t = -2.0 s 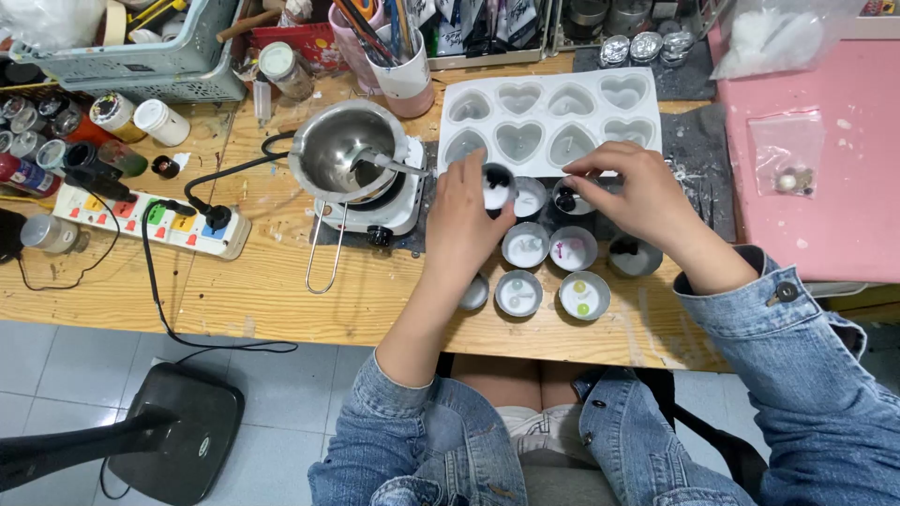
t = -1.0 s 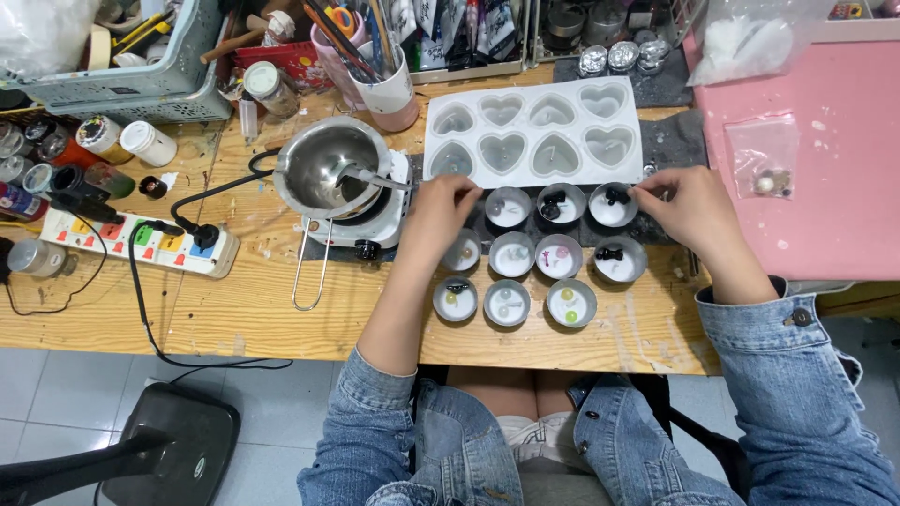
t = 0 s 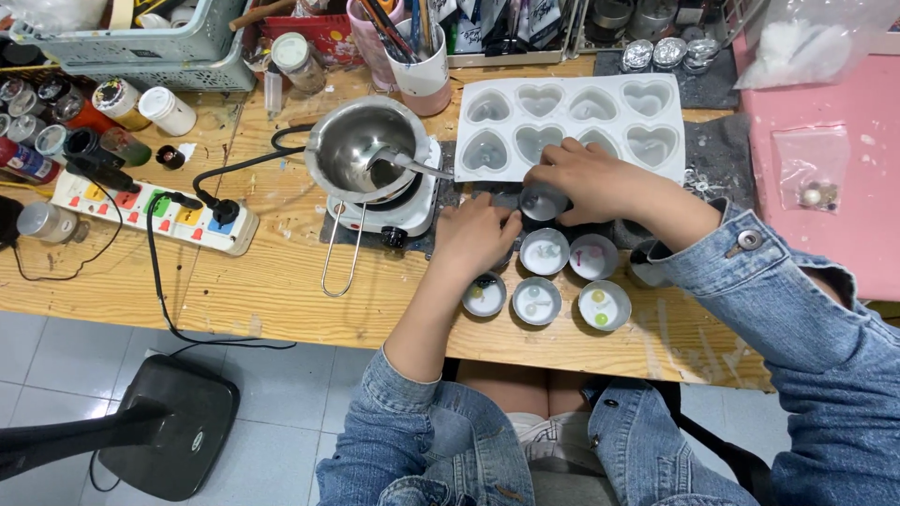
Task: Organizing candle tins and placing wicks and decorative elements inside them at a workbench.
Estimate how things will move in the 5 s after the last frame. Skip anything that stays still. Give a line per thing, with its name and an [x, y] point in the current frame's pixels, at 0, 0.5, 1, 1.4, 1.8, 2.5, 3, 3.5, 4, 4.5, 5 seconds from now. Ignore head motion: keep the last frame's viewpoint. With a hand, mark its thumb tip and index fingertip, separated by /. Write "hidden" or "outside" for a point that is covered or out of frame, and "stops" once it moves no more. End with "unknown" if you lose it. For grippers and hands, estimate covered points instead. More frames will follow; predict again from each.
candle tin with lavender bead: [541, 201] [509, 190] [489, 201] [489, 197] [489, 197] [489, 197] [489, 197] [489, 197] hidden hidden hidden
candle tin with large black ornament: [594, 202] [594, 202] [594, 202] [594, 202] [594, 202] [594, 202] [594, 202] [594, 202] [594, 202] [590, 196] [536, 197]
left hand: [518, 216]/[505, 223] [486, 212]/[481, 196] [469, 232]/[465, 211] [406, 241]/[377, 229] [405, 244]/[380, 243] [431, 254]/[424, 250] [480, 235]/[477, 226] [595, 213]/[599, 183] [530, 196]/[533, 179] [523, 199]/[526, 190] [512, 189]/[519, 181]
right hand: [572, 222]/[529, 185] [526, 219]/[499, 171] [518, 224]/[486, 175] [559, 230]/[546, 176] [624, 206]/[622, 165] [648, 206]/[645, 178] [628, 212]/[622, 191] [632, 221]/[628, 210] [630, 197]/[639, 166] [584, 225]/[618, 184] [529, 227]/[571, 189]

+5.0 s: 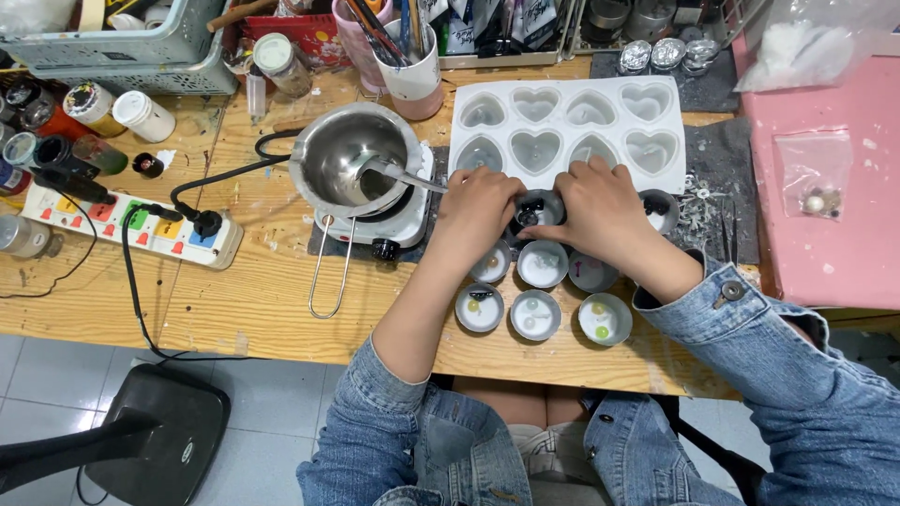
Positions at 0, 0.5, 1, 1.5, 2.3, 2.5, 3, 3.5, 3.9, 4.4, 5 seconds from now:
candle tin with pale green beads: [541, 263] [541, 263] [541, 263] [541, 263] [578, 254] [584, 261] stops
candle tin with pink key charm: [591, 270] [591, 270] [589, 255] [592, 206] [590, 206] [590, 206] [590, 206] [593, 214] stops
candle tin with black bow: [651, 277] [651, 277] [651, 277] [651, 277] [651, 277] [651, 277] [651, 277] [651, 277] [653, 245] [539, 261] [539, 264]
left hand: [511, 203]/[518, 195] [519, 200]/[525, 189] [533, 211]/[538, 198] [528, 209]/[535, 196] [529, 210]/[533, 198] [531, 214]/[537, 200] [538, 229]/[540, 179] [537, 210]/[535, 183] [522, 211]/[522, 193] [495, 225]/[496, 207] [502, 279]/[469, 232]
right hand: [529, 242]/[571, 203] [596, 276]/[609, 234] [585, 283]/[608, 239] [579, 229]/[606, 189] [564, 280]/[593, 245] [581, 287]/[606, 240] [578, 227]/[607, 190] [648, 286]/[672, 228] [656, 290]/[669, 226] [551, 293]/[548, 237] [601, 261]/[595, 215]

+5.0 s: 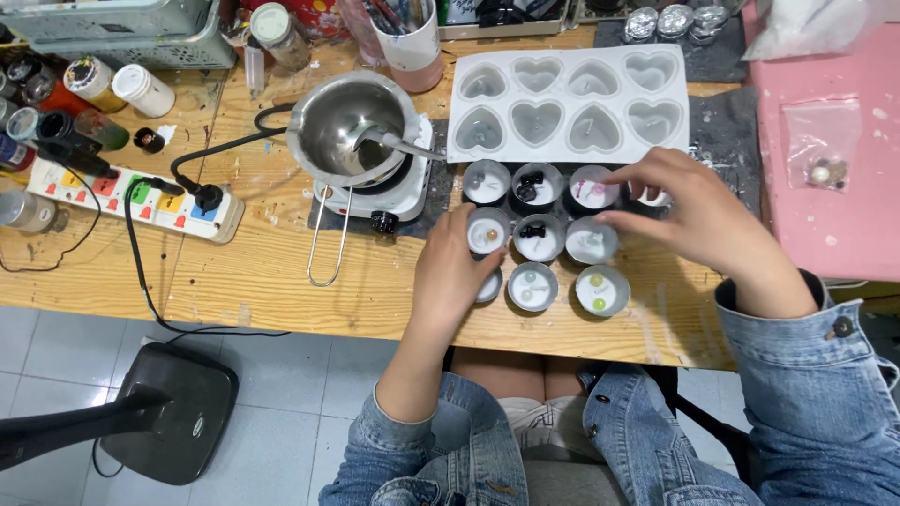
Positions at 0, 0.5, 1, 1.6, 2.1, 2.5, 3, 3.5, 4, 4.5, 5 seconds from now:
candle tin with black beads: [650, 194] [650, 194] [650, 194] [656, 174] [578, 199] [489, 229] stops
candle tin with orange bead: [487, 232] [599, 231] [650, 237] [661, 239] stops
candle tin with pale blue beads: [532, 287] [532, 287] [532, 287] [532, 287] [532, 287] [532, 287] [532, 287] [533, 291] [638, 212] [650, 185] [655, 186]
left hand: [503, 254]/[470, 207] [604, 264]/[586, 193] [567, 229]/[568, 194] [614, 232]/[637, 183] [564, 240]/[557, 168] [488, 259]/[474, 203] [479, 235]/[464, 207] [468, 222]/[460, 211] [516, 221]/[510, 202] [592, 258]/[585, 246] [589, 289]/[565, 295]
right hand: [602, 233]/[597, 186] [630, 241]/[620, 204] [674, 230]/[671, 215] [647, 194]/[678, 161] [571, 228]/[606, 166] [499, 234]/[511, 212] [546, 268]/[553, 241] [536, 321]/[561, 269] [640, 251]/[668, 202] [655, 209]/[677, 169] [627, 296]/[625, 281]

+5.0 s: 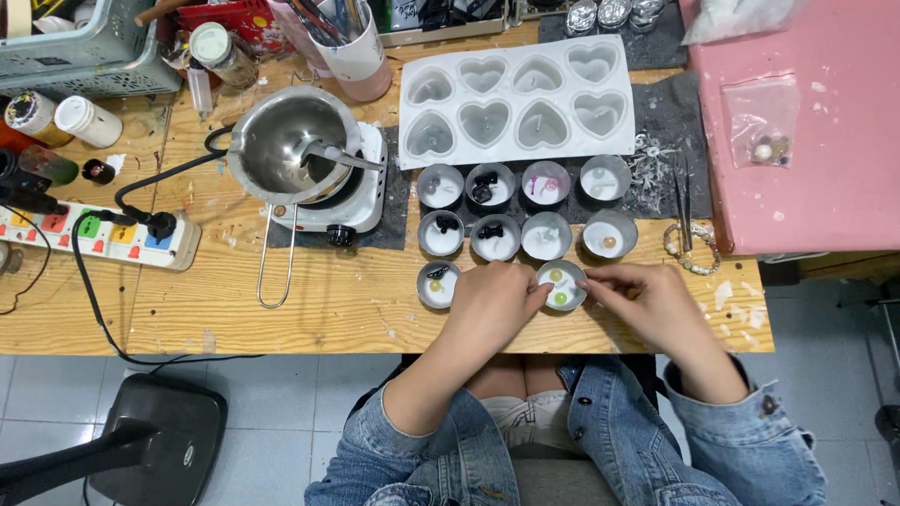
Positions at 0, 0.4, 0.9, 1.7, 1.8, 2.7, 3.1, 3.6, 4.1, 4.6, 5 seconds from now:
candle tin with yellow bead and black charm: [439, 285] [439, 285] [439, 285] [439, 285] [436, 290] [462, 282] stops
candle tin with yellow and green beads: [561, 287] [580, 286] stops
left hand: [550, 289]/[528, 297] [562, 280]/[543, 290] [545, 265]/[524, 253] [457, 258]/[439, 254] [443, 270]/[423, 269] [437, 258]/[424, 275] [424, 238]/[414, 245] [425, 238]/[414, 247] [466, 204]/[426, 189] [465, 195]/[450, 167] [469, 208]/[474, 188]
right hand: [590, 293]/[588, 278] [605, 285]/[605, 276] [640, 238]/[651, 218] [639, 218]/[643, 206] [632, 217]/[640, 203] [513, 275]/[525, 235] [501, 275]/[516, 223] [503, 266]/[516, 211] [515, 203]/[507, 158] [523, 193]/[510, 177] [529, 202]/[501, 187]

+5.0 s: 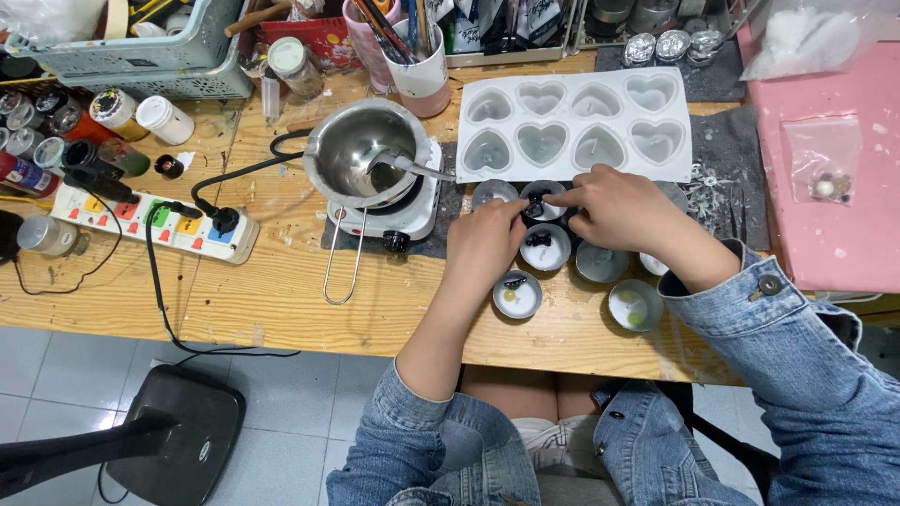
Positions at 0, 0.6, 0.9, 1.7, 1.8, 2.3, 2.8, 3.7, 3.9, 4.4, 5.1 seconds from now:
candle tin with orange bead: [654, 261] [654, 261] [661, 243] [686, 236] [686, 236] [685, 238] [658, 249] [649, 250] stops
candle tin with pale green beads: [600, 261] [600, 261] [600, 261] hidden hidden hidden hidden [586, 247] stops
metal tweezers: [735, 248] [735, 248] [735, 248] [735, 248] [735, 248] [735, 248] [735, 248] [735, 248] [734, 240] [732, 222] [739, 207]
left hand: [519, 222]/[524, 204] [521, 215]/[525, 199] [599, 246]/[602, 232] [607, 254]/[609, 246] [609, 250]/[612, 245] [618, 241]/[623, 236] [640, 233]/[648, 224] [587, 278]/[571, 222] [593, 280]/[571, 222] [599, 278]/[572, 225] [590, 276]/[567, 219]
right hand: [579, 220]/[550, 204] [678, 238]/[678, 196] [659, 277]/[675, 214] [680, 261]/[698, 212] [680, 261]/[697, 213] [682, 266]/[700, 217] [660, 277]/[675, 225] [660, 273]/[673, 224] [672, 253]/[672, 227] [719, 241]/[744, 240] [712, 214]/[720, 200]

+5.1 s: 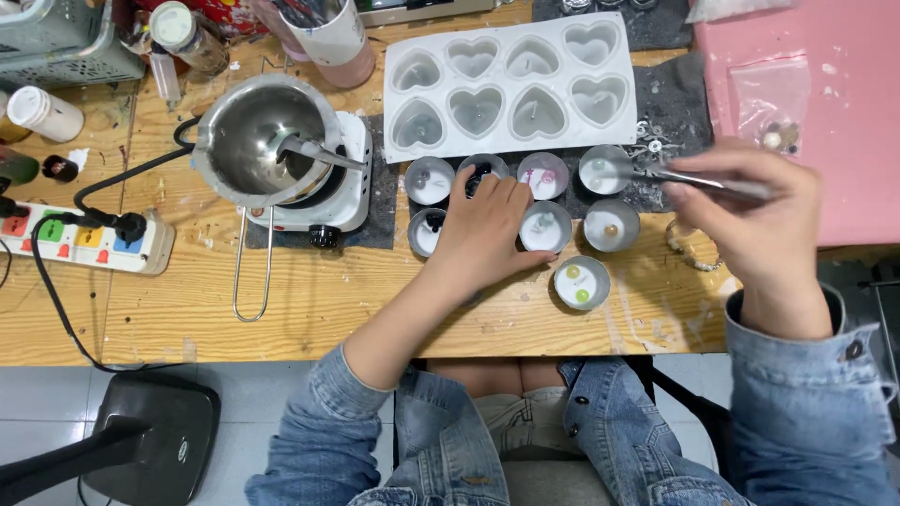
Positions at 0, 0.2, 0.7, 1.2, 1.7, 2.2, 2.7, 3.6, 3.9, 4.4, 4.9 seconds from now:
metal tweezers: [696, 180] [643, 186] [590, 224] [584, 228] [596, 205] [614, 187] [617, 191] [618, 206] [612, 212] [602, 216] [635, 196]
left hand: [549, 257]/[520, 198] [544, 263]/[523, 204] [543, 261]/[523, 201] [543, 259]/[524, 201] [541, 258]/[523, 202] [547, 243]/[527, 196] [548, 235]/[543, 221] [540, 233]/[542, 217] stops
right hand: [670, 185]/[677, 169] [626, 189]/[628, 178] [580, 242]/[583, 222] [574, 245]/[583, 223] [592, 209]/[593, 199] [619, 179]/[616, 185] [626, 177]/[620, 183] [611, 210]/[617, 199] [609, 213]/[617, 201] [594, 227]/[599, 211] [618, 196]/[630, 186]

